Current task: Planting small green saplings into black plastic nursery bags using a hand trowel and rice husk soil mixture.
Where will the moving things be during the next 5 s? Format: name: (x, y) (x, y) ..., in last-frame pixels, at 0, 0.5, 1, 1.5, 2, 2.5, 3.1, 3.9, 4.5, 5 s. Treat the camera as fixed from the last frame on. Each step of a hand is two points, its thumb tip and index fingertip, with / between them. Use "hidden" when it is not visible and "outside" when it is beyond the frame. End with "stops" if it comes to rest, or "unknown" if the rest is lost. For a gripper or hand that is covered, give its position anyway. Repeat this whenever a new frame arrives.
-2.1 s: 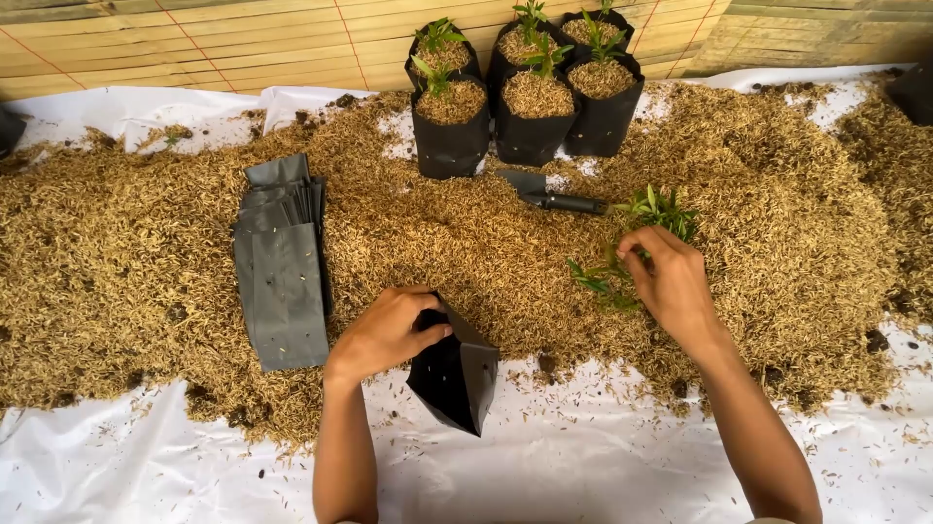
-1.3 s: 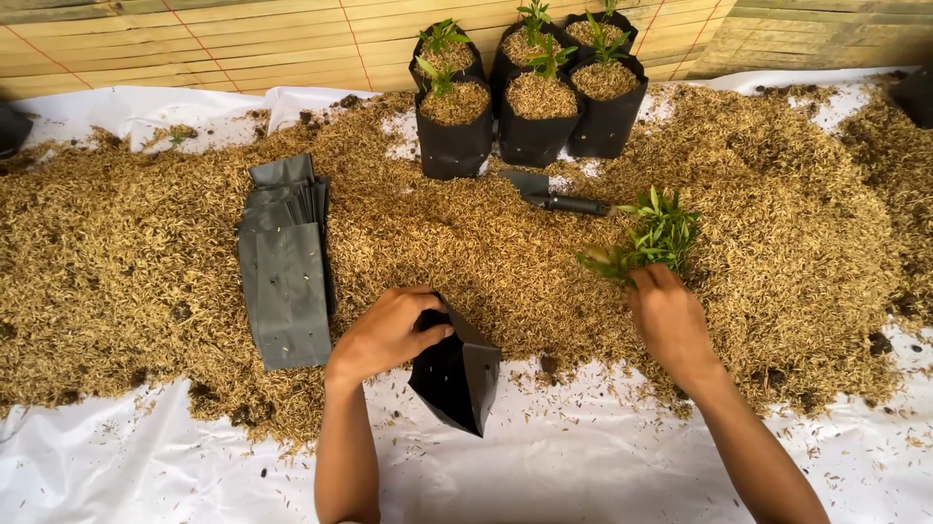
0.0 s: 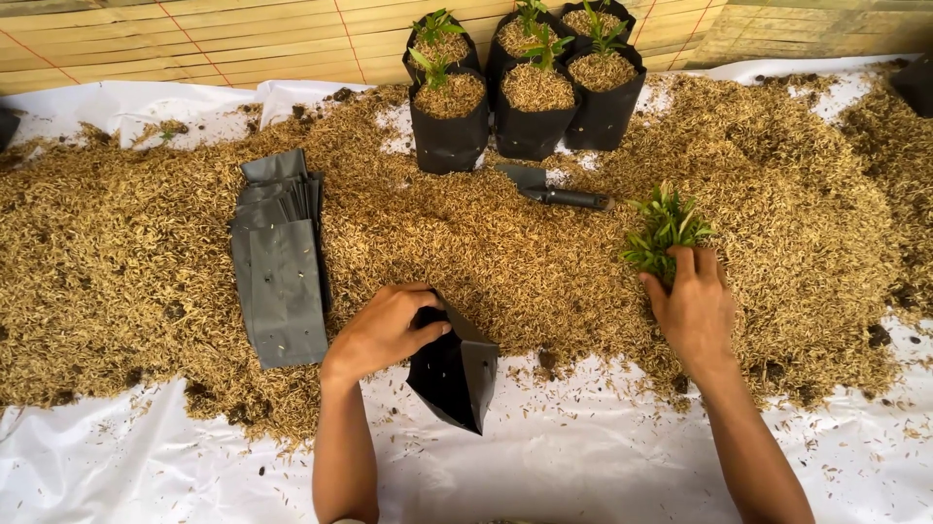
dark hand trowel: (548, 188) (548, 188) (543, 188) (560, 158) (738, 124) (614, 167) (538, 177) (613, 170) (483, 186) (517, 181)
right hand: (654, 271)/(672, 252) (657, 276)/(685, 264) (561, 196)/(570, 189) (602, 154)/(587, 140) (759, 121)/(794, 133) (639, 168)/(644, 161) (541, 187)/(544, 179) (638, 167)/(657, 163) (490, 199)/(491, 191) (533, 186)/(533, 176)

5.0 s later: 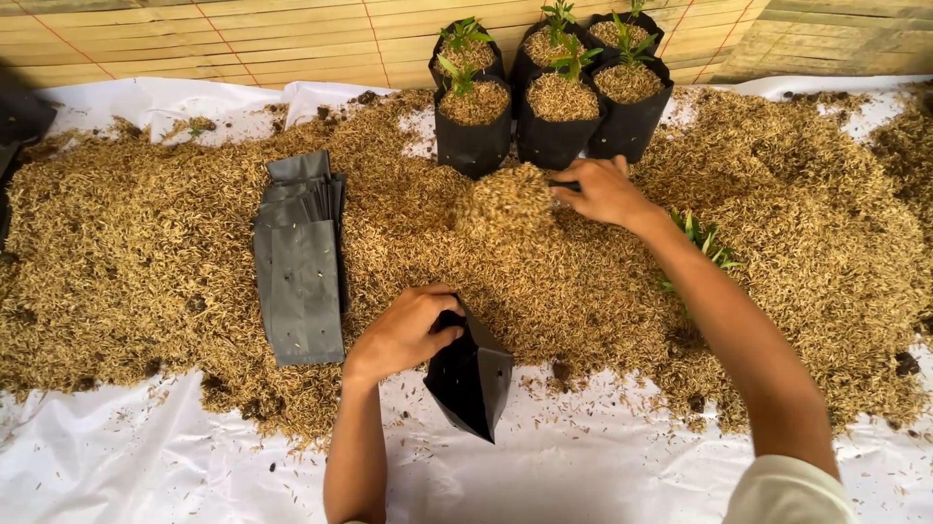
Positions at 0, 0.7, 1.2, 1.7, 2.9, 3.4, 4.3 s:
dark hand trowel: (542, 186) (581, 185) (447, 162) (493, 194) (563, 172) (468, 169) (421, 194)
right hand: (557, 192)/(557, 182) (609, 189)/(614, 169) (477, 168)/(468, 151) (520, 194)/(511, 186) (590, 182)/(584, 166) (501, 198)/(490, 160) (466, 219)/(433, 195)

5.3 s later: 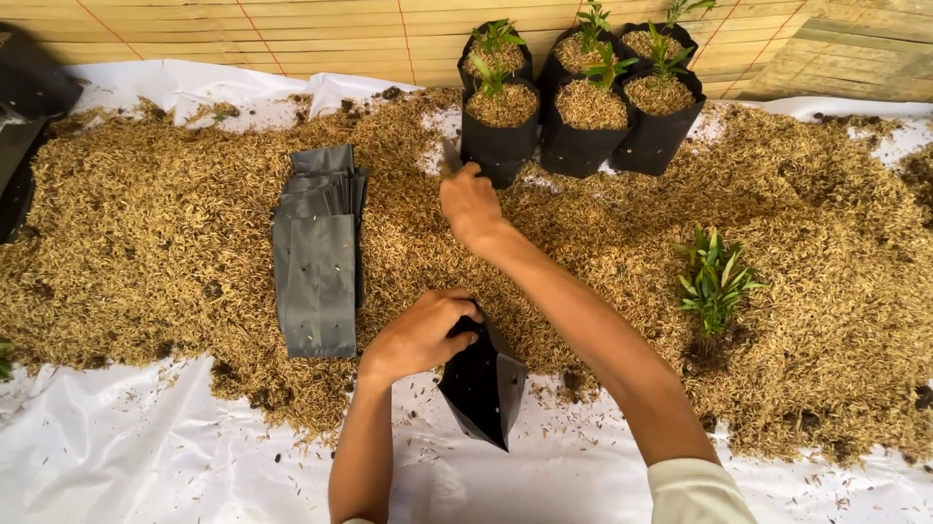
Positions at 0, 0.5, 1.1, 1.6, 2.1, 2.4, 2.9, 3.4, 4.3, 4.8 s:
open black plastic nursery bag: (483, 381) (483, 382) (484, 385) (500, 375) (494, 383) (495, 384) (508, 387) (524, 376) (487, 381) (505, 390)
dark hand trowel: (452, 160) (506, 195) (647, 178) (612, 195) (586, 193) (605, 187) (581, 272) (562, 320) (606, 285) (563, 356)
left hand: (467, 339)/(479, 323) (468, 339)/(478, 325) (477, 330)/(475, 329) (483, 316)/(477, 339) (480, 336)/(491, 331) (486, 337)/(497, 330) (490, 338)/(506, 314) (495, 338)/(512, 310) (505, 316)/(510, 303) (508, 309)/(518, 304)
right hand: (454, 192)/(466, 179) (544, 199)/(506, 193) (686, 176)/(689, 166) (635, 195)/(629, 190) (598, 199)/(596, 195) (630, 191)/(629, 186) (613, 266)/(601, 255) (591, 315)/(610, 306) (660, 282)/(638, 261) (550, 395)/(548, 376)

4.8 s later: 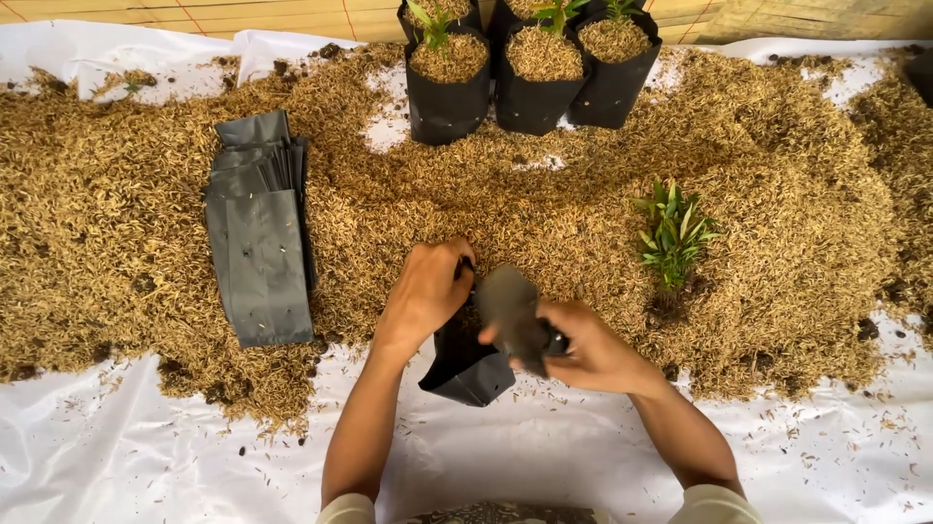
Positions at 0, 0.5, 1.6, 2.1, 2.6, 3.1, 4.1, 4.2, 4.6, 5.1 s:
open black plastic nursery bag: (466, 358) (498, 347) (497, 360) (498, 356) (510, 338) (490, 334) (497, 321) stops
dark hand trowel: (520, 320) (536, 272) (633, 224) (621, 205) (558, 204) (579, 195) (548, 262) (561, 253) (644, 181) (588, 192)
left hand: (465, 275)/(475, 269) (458, 323)/(485, 283) (475, 305)/(476, 292) (481, 298)/(479, 299) (484, 284)/(482, 295) (480, 273)/(473, 301) (485, 265)/(485, 255) (484, 266)/(484, 256) (478, 270)/(482, 254) (479, 264)/(476, 255)
right hand: (509, 361)/(506, 342) (560, 301)/(539, 267) (661, 225)/(668, 201) (641, 217)/(634, 198) (565, 218)/(562, 195) (597, 189)/(593, 184) (558, 248)/(561, 244) (578, 239)/(574, 230) (666, 158)/(673, 148) (597, 180)/(596, 177)

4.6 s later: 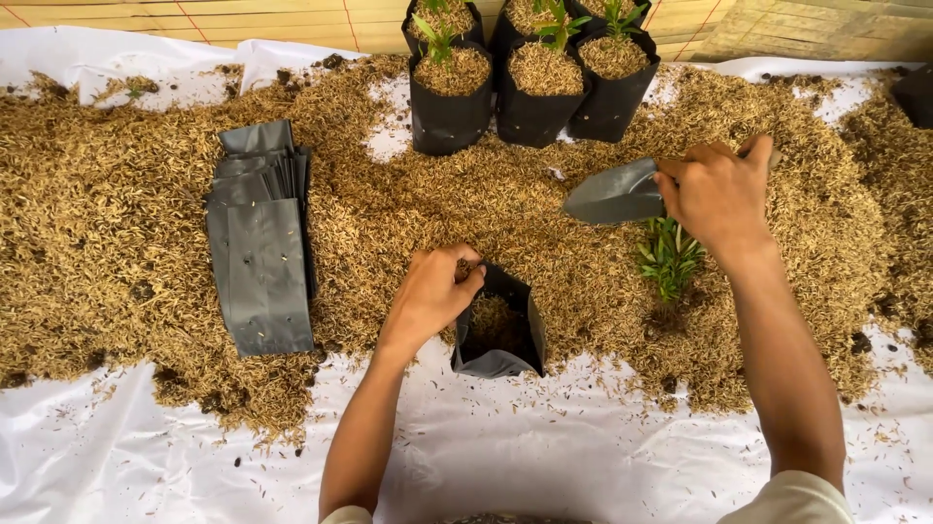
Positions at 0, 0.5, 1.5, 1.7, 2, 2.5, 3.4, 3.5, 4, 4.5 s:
open black plastic nursery bag: (497, 323) (497, 325) (496, 331) (496, 333) (494, 328) (496, 335) (497, 351) (496, 358) (484, 359) (484, 361)
dark hand trowel: (639, 191) (584, 201) (577, 251) (562, 270) (588, 255) (640, 232) (545, 323) (544, 329) (522, 345) (523, 361)
left hand: (476, 277)/(480, 262) (477, 272)/(474, 262) (478, 274)/(475, 268) (478, 272)/(475, 266) (475, 273)/(474, 267) (482, 282)/(483, 273) (467, 305)/(472, 290) stops
right hand: (660, 169)/(666, 159) (593, 189)/(591, 186) (597, 235)/(594, 229) (578, 250)/(582, 244) (609, 248)/(620, 238) (605, 237)/(620, 200) (545, 325)/(538, 323) (542, 331)/(535, 329) (515, 344)/(510, 340) (510, 359)/(508, 355)

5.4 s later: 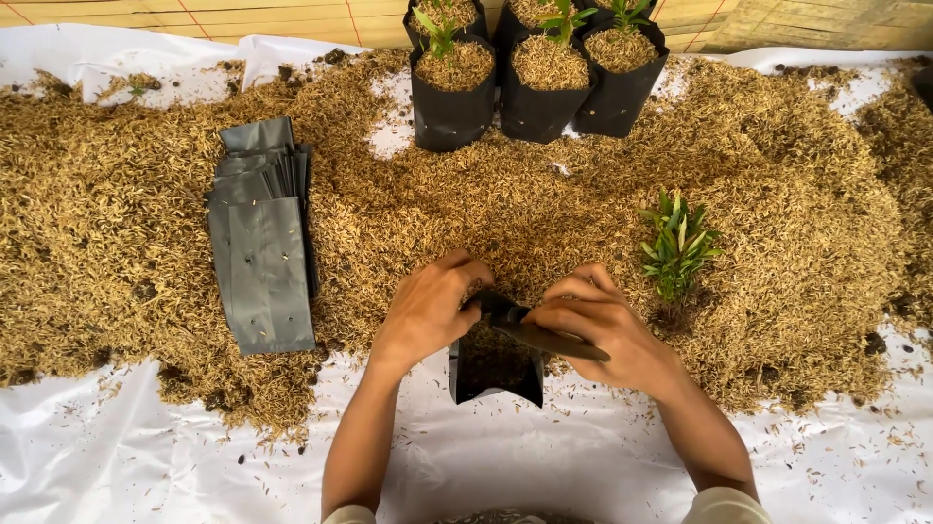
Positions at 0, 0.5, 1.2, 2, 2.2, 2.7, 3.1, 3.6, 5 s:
dark hand trowel: (536, 332) (544, 340) (535, 326) (522, 376) (518, 367) (625, 210) (634, 257) (582, 289) (580, 295)
left hand: (468, 303)/(484, 284) (494, 282)/(504, 275) (488, 290)/(499, 280) (488, 293)/(497, 283) (485, 294)/(496, 283) (484, 294)/(498, 286) (490, 292)/(492, 291) (486, 295)/(500, 285) (488, 295)/(500, 285)
right hand: (535, 338)/(529, 330) (541, 349)/(535, 341) (533, 336)/(526, 323) (522, 378)/(509, 368) (514, 366)/(507, 358) (631, 256)/(617, 218) (677, 271)/(674, 250) (622, 299)/(592, 272) (618, 308)/(602, 295)

